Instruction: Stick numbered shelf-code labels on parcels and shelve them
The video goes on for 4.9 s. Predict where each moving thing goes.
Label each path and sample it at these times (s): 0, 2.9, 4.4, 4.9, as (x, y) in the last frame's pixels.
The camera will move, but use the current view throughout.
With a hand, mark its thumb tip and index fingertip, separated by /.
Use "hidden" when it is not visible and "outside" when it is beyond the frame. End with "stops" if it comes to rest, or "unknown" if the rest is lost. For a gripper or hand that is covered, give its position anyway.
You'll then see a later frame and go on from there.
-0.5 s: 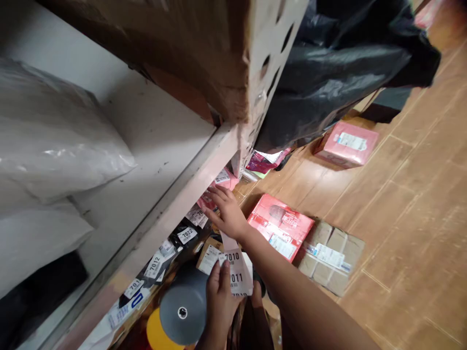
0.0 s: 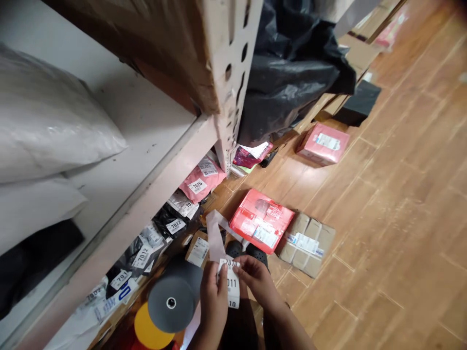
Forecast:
strip of numbered labels: (229, 282) outside (294, 269) (284, 261)
white numbered sticker: hidden hidden (286, 256) (282, 235)
left hand: (226, 265)/(227, 270) outside (291, 264)/(289, 264) (278, 253)/(277, 252)
right hand: (233, 267)/(233, 265) outside (289, 255)/(288, 250) (286, 237)/(285, 232)

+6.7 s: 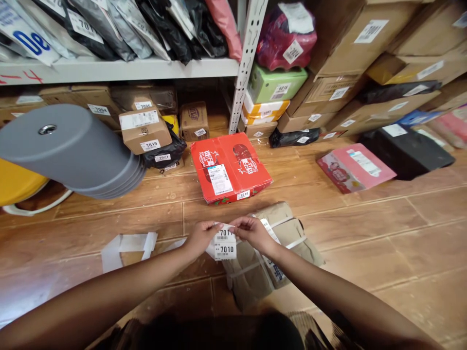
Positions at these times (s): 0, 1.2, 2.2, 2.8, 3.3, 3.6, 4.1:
strip of numbered labels: (223, 246) (233, 309) (223, 301) (196, 244) (156, 213) (135, 197) (131, 180)
brown taped parcel: (269, 253) (260, 249) (262, 253) (256, 238) hidden hidden hidden
right hand: (229, 229)/(229, 229) (302, 230)/(301, 228) (296, 219)/(290, 229) (292, 220)/(293, 216) (240, 169)/(238, 157) (208, 136)/(224, 130) (184, 130)/(208, 124)

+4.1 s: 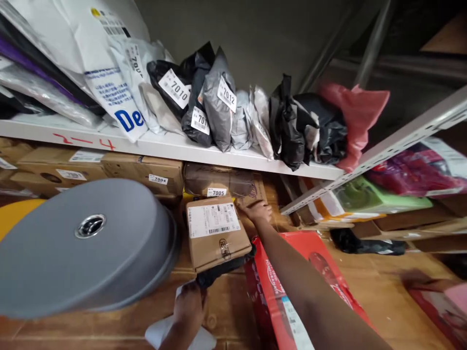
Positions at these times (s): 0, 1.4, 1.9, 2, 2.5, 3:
strip of numbered labels: (179, 333) outside outside stops
flat red printed box: (306, 287) (306, 287) (324, 319) (311, 309) (284, 274) (275, 245)
cardboard box with purple logo: (247, 190) (378, 304) (406, 338) (411, 344) outside outside
white numbered sticker: hidden hidden outside outside (319, 333) (294, 292)
left hand: (204, 290)/(200, 293) (193, 316)/(196, 302) outside outside outside/(278, 309) (260, 282)/(264, 272)
right hand: (238, 205)/(265, 202) (425, 304)/(420, 273) unknown

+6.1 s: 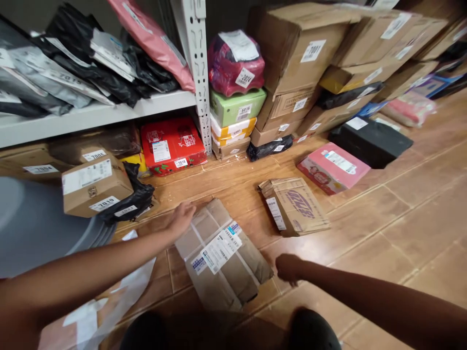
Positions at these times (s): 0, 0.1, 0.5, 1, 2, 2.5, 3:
brown taped parcel: (221, 253) (221, 253) (215, 255) (215, 254) (219, 252) (210, 240) (199, 226)
left hand: (195, 208)/(194, 206) (186, 234)/(181, 231) (191, 255)/(195, 251) (194, 252)/(199, 245) (203, 258)/(204, 256) unknown
right hand: (274, 275)/(281, 282) (271, 253)/(276, 261) (249, 270)/(245, 267) (248, 268)/(245, 265) (244, 271)/(241, 269) unknown

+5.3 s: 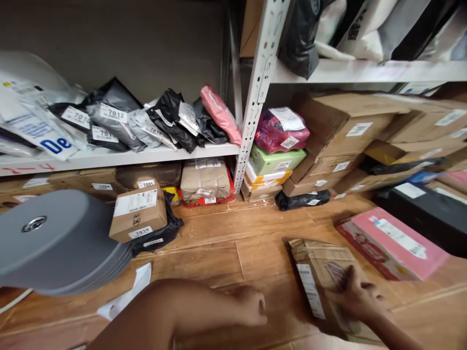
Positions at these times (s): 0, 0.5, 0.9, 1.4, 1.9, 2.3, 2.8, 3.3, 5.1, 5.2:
cardboard box with purple logo: (332, 287) (310, 294) (307, 289) (270, 257) (210, 190) (217, 187) (209, 181) (213, 181) (222, 180) (222, 180)
right hand: (319, 283)/(352, 270) (347, 287)/(317, 285) (327, 281)/(306, 283) (283, 253)/(271, 252) (228, 201)/(231, 181) (244, 190)/(240, 189) (221, 186)/(227, 177) (221, 197)/(229, 183) (236, 231)/(241, 230) unknown

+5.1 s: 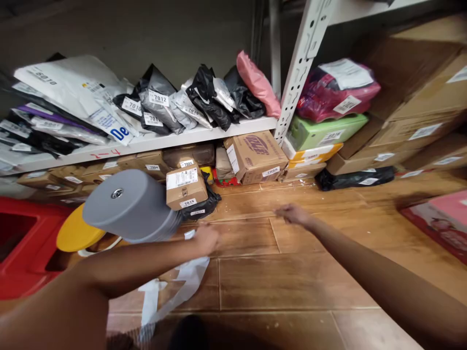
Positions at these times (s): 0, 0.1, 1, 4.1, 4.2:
strip of numbered labels: (182, 280) (182, 280) (246, 264) hidden hidden
left hand: (221, 242)/(222, 242) (206, 264)/(210, 255) (264, 228)/(266, 222) unknown

